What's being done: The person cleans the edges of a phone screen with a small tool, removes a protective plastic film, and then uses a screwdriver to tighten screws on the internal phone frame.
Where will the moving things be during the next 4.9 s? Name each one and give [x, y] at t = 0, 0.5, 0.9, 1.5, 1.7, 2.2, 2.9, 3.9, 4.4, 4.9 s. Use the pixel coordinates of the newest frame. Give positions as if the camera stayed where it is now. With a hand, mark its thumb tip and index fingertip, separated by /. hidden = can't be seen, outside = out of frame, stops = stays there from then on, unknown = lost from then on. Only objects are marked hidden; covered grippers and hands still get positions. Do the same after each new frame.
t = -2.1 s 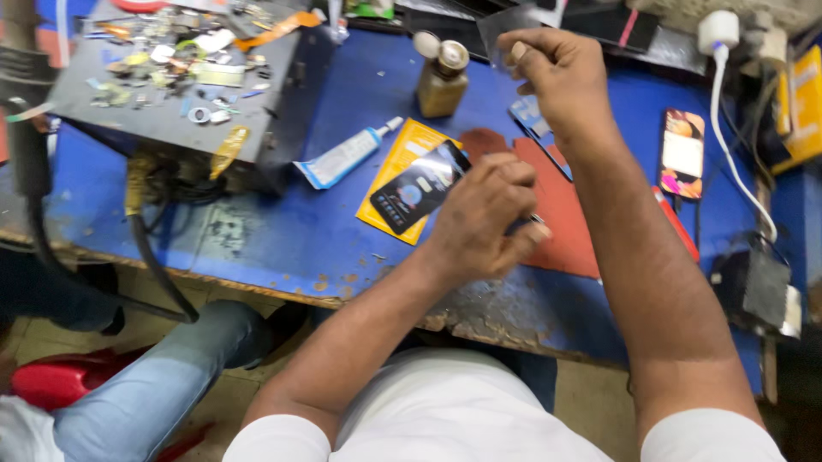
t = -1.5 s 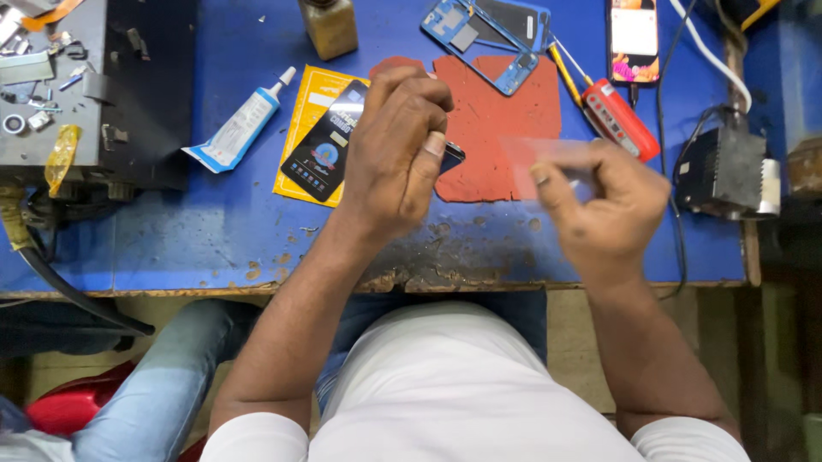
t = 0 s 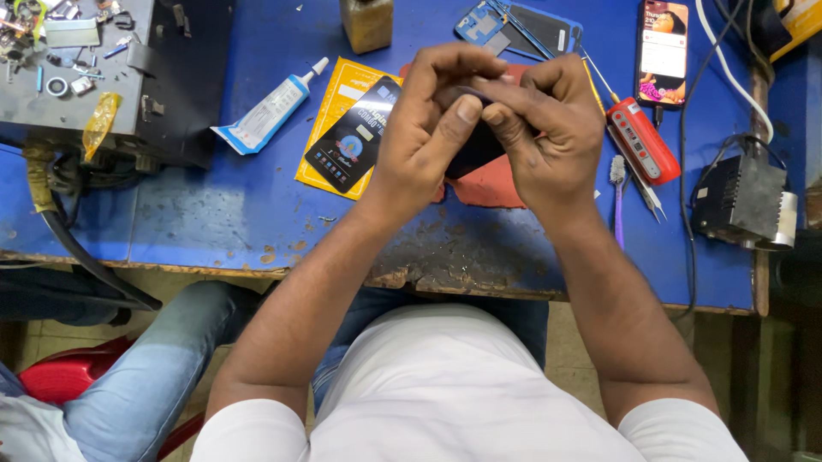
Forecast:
black smartphone with exposed internals: [474, 144] [465, 112] [462, 104] [502, 86] [512, 85] [518, 85] [471, 83] [414, 116] [400, 125] [436, 159]
clear plastic film: hidden hidden hidden hidden hidden hidden hidden [518, 147] [594, 81] [609, 113]
left hand: [471, 102]/[478, 71] [422, 101]/[415, 98] [427, 105]/[416, 95] [432, 120]/[425, 110] [431, 119]/[428, 111] [438, 122]/[429, 113] [488, 154]/[406, 55] [470, 156]/[384, 68] [430, 156]/[365, 58] [431, 208]/[412, 103]
right hand: [479, 115]/[487, 84] [504, 129]/[521, 114] [499, 133]/[510, 120] [535, 112]/[543, 110] [533, 109]/[542, 108] [536, 118]/[547, 111] [501, 128]/[523, 113] [538, 154]/[553, 144] [596, 142]/[612, 109] [449, 226]/[475, 128]

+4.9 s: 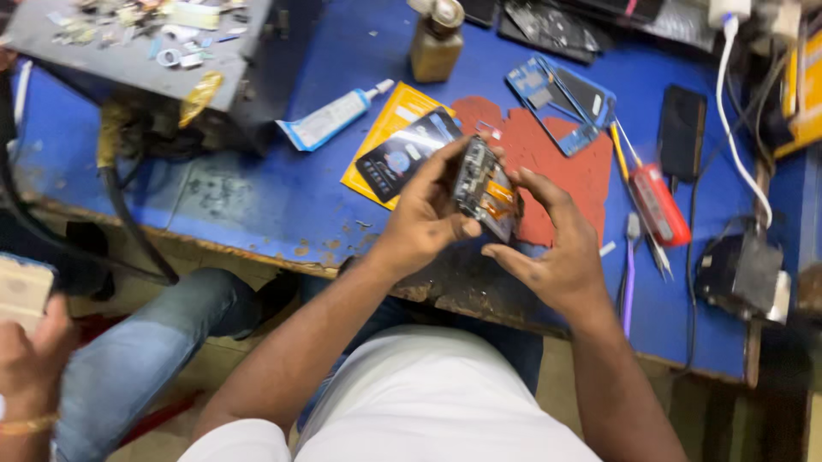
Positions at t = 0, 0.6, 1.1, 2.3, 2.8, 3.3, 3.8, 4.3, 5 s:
black smartphone with exposed internals: [487, 190] [477, 182] [461, 182] [463, 184] [491, 200] [489, 193] [487, 188] [498, 181] [543, 180]
left hand: [481, 230]/[473, 139] [455, 211]/[457, 131] [427, 199]/[439, 127] [441, 207]/[428, 131] [489, 244]/[468, 152] [491, 237]/[471, 151] [491, 232]/[468, 146] [505, 219]/[482, 134] [491, 247]/[442, 142]
right hand: [482, 252]/[524, 170] [480, 254]/[535, 162] [482, 267]/[529, 192] [499, 264]/[525, 191] [490, 258]/[523, 172] [495, 255]/[524, 176] [498, 250]/[525, 172] [496, 245]/[510, 164] [526, 221]/[561, 137]

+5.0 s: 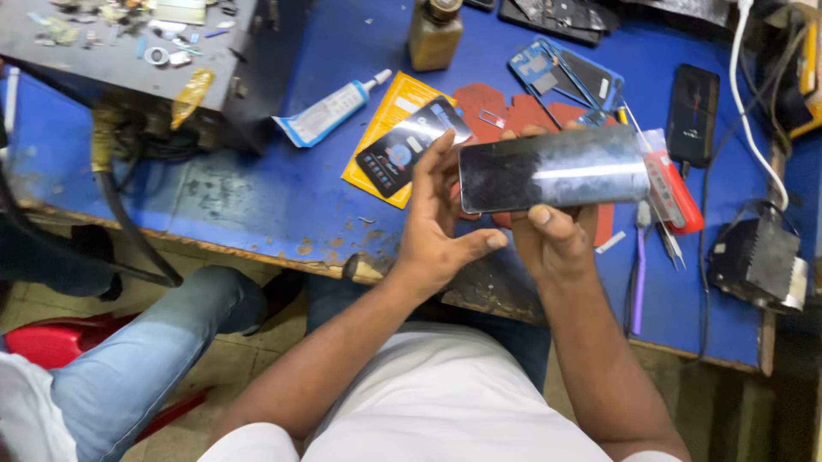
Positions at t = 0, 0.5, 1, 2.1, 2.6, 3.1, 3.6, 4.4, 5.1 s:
black smartphone with exposed internals: [552, 169] [464, 185] [452, 206] [477, 175] [464, 185] [463, 187] [463, 189] stops
left hand: [500, 240]/[449, 135] [453, 217]/[407, 120] [447, 251]/[413, 131] [477, 229]/[460, 122] [459, 234]/[467, 147] stops
right hand: [536, 213]/[571, 125] [542, 243]/[544, 142] [491, 273]/[500, 182] [501, 248]/[535, 171] [475, 260]/[523, 188] [475, 259]/[521, 187] [477, 264]/[525, 192] [476, 265]/[525, 199] [477, 263]/[532, 198]

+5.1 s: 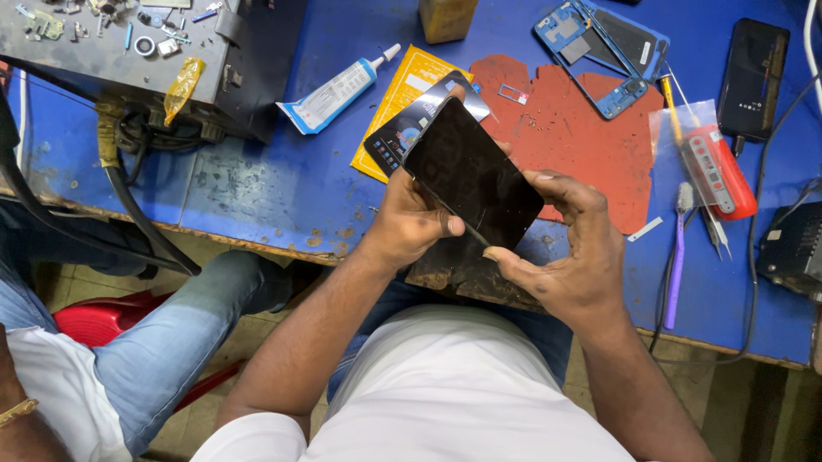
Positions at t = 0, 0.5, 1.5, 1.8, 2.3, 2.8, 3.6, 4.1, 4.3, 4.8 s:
black smartphone with exposed internals: [473, 177] [470, 170] [443, 176] [438, 178] [440, 192] [441, 203] [445, 207] [437, 199] [433, 201] [425, 205]
clear plastic film: [685, 141] [685, 141] [693, 105] outside outside outside outside outside outside outside
left hand: [463, 229]/[473, 128] [461, 218]/[467, 132] [447, 209]/[437, 139] [442, 214]/[432, 139] [444, 229]/[433, 144] [445, 240]/[431, 149] [450, 243]/[439, 153] [442, 239]/[430, 152] [437, 236]/[424, 150] [411, 229]/[423, 160]
right hand: [484, 251]/[545, 181] [479, 249]/[541, 176] [687, 97]/[707, 93] outside outside outside [475, 7]/outside outside outside outside

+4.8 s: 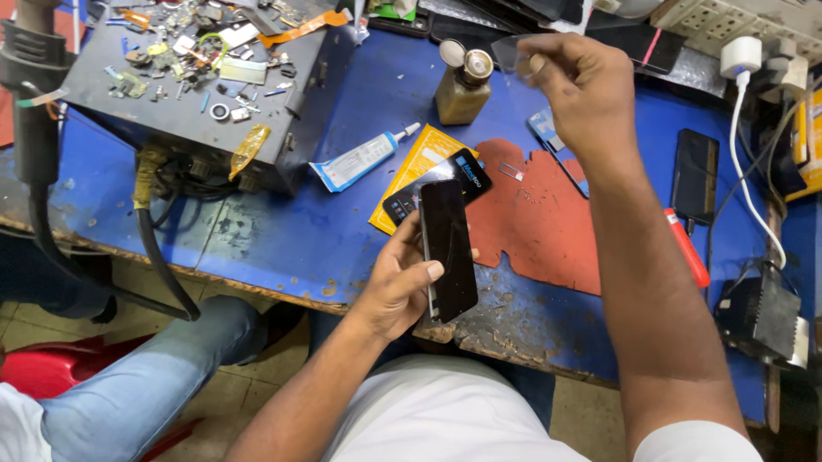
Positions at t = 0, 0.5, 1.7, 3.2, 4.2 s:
black smartphone with exposed internals: [448, 250] [448, 257] [448, 271] [446, 280] [445, 278]
clear plastic film: [516, 56] [471, 166] [444, 195] [437, 212] [438, 203]
left hand: [439, 271]/[444, 211] [426, 274]/[454, 216] [424, 292]/[458, 229] [421, 295]/[455, 234] [419, 298]/[453, 230]
right hand: [533, 59]/[524, 47] [479, 147]/[469, 138] [466, 190]/[443, 178] [470, 214]/[438, 193] [470, 212]/[444, 186]

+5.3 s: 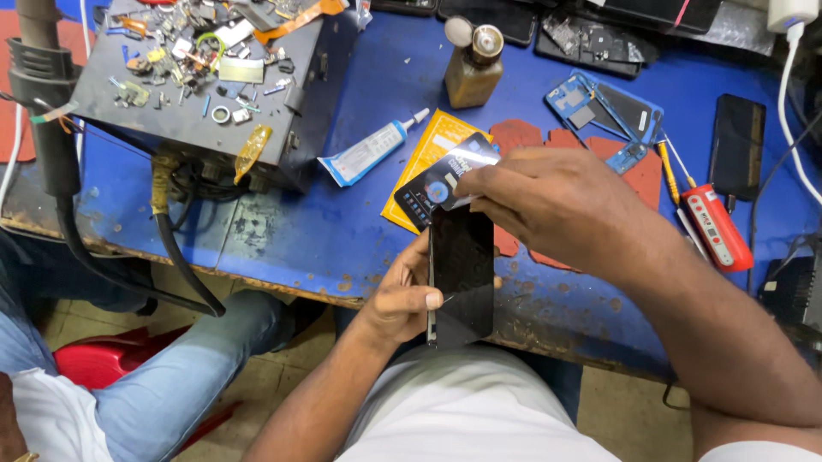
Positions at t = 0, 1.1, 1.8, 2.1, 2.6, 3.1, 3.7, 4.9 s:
black smartphone with exposed internals: [461, 275] [460, 271] [464, 275] [467, 273] [466, 254] [475, 252] [476, 258] [475, 263]
clear plastic film: [460, 199] [498, 197] [505, 200] [516, 198] [610, 240] [612, 267] stops
left hand: [433, 301]/[470, 226] [425, 292]/[469, 243] [429, 294]/[475, 246] [431, 293]/[477, 246] [455, 291]/[462, 208] [483, 302]/[461, 207] [472, 306]/[462, 209] [470, 313]/[462, 212]
right hand: [474, 214]/[469, 191] [495, 207]/[494, 184] [504, 213]/[503, 190] [521, 214]/[519, 185] [591, 229]/[611, 190] [485, 312]/[527, 239] [485, 314]/[530, 248] [485, 318]/[529, 253]

